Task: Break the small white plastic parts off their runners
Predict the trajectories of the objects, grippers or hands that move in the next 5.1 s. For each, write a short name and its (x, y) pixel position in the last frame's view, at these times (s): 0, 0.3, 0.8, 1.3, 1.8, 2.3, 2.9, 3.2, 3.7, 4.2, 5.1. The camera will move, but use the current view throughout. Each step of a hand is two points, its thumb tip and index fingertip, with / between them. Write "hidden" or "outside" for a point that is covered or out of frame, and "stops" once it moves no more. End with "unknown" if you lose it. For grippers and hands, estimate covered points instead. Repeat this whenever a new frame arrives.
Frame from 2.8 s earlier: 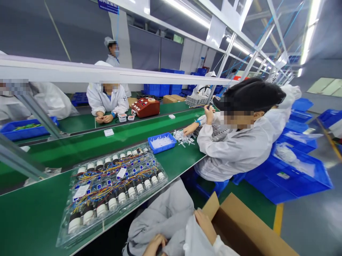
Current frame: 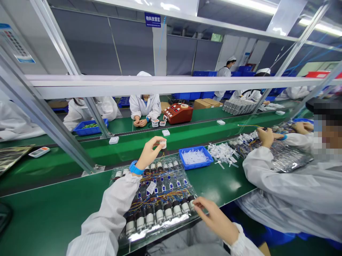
small white and black motor with wires: (162, 144) (166, 143) (164, 147) (160, 152) (157, 161) (156, 160) (154, 157) (153, 154) (149, 154) (150, 156) (147, 143)
left hand: (165, 144)/(166, 142) (168, 143)/(170, 140) (166, 146)/(166, 143) (162, 150)/(161, 148) (159, 157)/(159, 156) (159, 156)/(158, 155) (157, 153)/(156, 153) (157, 151)/(156, 150) (152, 151)/(151, 150) (152, 152)/(151, 153) (144, 143)/(145, 141)
right hand: (196, 206)/(192, 207) (185, 179)/(182, 181) (155, 164)/(157, 164) (165, 159)/(164, 162) (162, 163)/(162, 164) (155, 168)/(154, 167) (153, 166)/(152, 167) (155, 164)/(154, 166) (161, 156)/(160, 158) (162, 156)/(163, 157) (154, 183)/(155, 180)

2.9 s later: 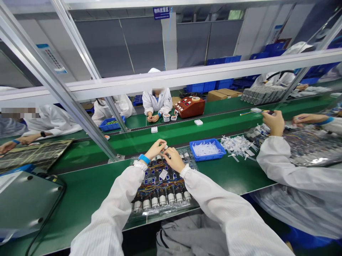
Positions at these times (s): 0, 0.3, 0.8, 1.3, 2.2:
small white and black motor with wires: (165, 148) (164, 144) (160, 145) (161, 147) (158, 134)
left hand: (167, 144)/(167, 144) (167, 142)/(166, 141) (162, 142)/(161, 141) (162, 143)/(162, 144) (155, 134)/(156, 132)
right hand: (164, 155)/(163, 156) (165, 153)/(165, 155) (170, 146)/(169, 148) (171, 146)/(172, 147) (165, 171)/(167, 168)

